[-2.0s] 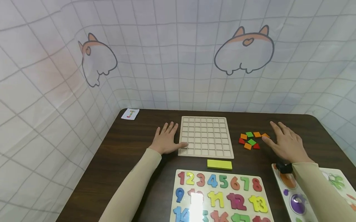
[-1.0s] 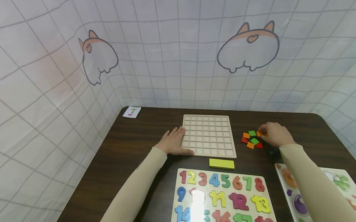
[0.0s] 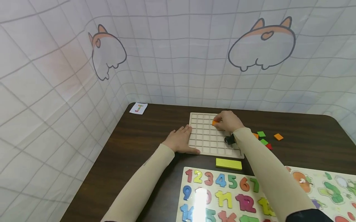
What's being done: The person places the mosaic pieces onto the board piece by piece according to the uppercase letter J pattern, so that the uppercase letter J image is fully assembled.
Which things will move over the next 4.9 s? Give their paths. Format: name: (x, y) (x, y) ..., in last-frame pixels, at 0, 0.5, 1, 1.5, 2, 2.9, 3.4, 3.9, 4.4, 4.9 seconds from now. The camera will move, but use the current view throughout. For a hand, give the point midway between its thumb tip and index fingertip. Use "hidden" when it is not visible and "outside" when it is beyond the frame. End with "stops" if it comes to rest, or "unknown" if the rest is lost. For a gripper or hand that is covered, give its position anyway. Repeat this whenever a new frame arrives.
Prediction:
orange square tile: (215, 123) (206, 121) stops
orange square tile: (278, 137) (278, 137) (278, 137) (278, 137) (278, 137) (279, 138) (275, 137) (250, 128) (228, 123) (221, 121)
right hand: (212, 122) (204, 120) (205, 120) (221, 123) (255, 128) (273, 136) (270, 136) (246, 128) (225, 123) (218, 121)

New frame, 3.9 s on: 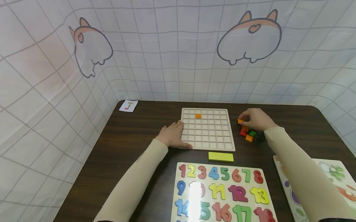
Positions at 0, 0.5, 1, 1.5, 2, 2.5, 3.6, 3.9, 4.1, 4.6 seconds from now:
orange square tile: (240, 121) (219, 118) (212, 116) stops
green square tile: hidden hidden hidden hidden hidden hidden (251, 125) (238, 121) (226, 119) (208, 116)
right hand: (237, 121) (216, 118) (209, 116) (209, 116) (231, 116) (244, 124) (246, 125) (234, 121) (223, 119) (207, 116)

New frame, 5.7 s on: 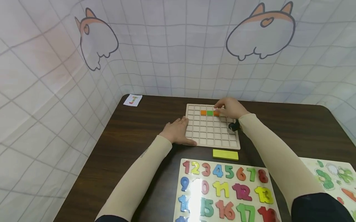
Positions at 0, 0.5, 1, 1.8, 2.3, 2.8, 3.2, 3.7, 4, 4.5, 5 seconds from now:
orange square tile: (250, 126) (250, 126) (250, 125) (240, 121) (215, 117) (209, 118) stops
right hand: (213, 109) (237, 120) (245, 125) (236, 121) (214, 118) (207, 118) (211, 118) (233, 124) (245, 127) (256, 132) (259, 134)

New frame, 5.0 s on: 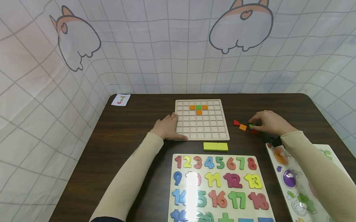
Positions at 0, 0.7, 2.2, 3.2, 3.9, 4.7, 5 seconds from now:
green square tile: (251, 126) (253, 127) (199, 118) stops
orange square tile: (243, 127) (243, 127) (243, 127) (243, 127) (245, 127) (231, 123) (216, 121)
right hand: (246, 125) (248, 127) (196, 118) (224, 122) (239, 126) (227, 123) (213, 121)

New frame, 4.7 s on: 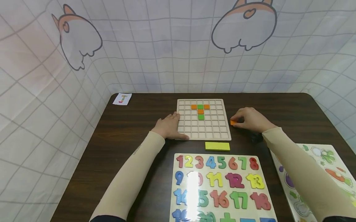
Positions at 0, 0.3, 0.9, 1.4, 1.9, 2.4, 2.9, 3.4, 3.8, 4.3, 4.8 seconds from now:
orange square tile: (233, 123) (218, 121) (202, 123) stops
red quarter-circle tile: (237, 122) (237, 122) (237, 122) (237, 122) (237, 122) (237, 122) (236, 123) (237, 124) (231, 122) (212, 124) (202, 128)
right hand: (229, 123) (215, 121) (200, 125) (199, 124) (208, 120) (231, 120) (233, 123) (232, 124) (227, 123) (208, 125) (198, 129)

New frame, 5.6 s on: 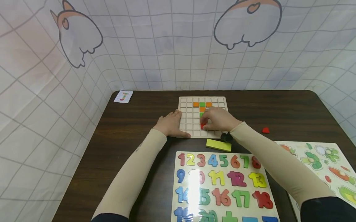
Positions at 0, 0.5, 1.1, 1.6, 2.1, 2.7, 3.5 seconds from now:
red quarter-circle tile: (265, 130) hidden hidden (272, 128) (261, 125) (217, 120) (196, 125)
right hand: (201, 126) (226, 123) (254, 126) (267, 128) (255, 125) (214, 121) (193, 127)

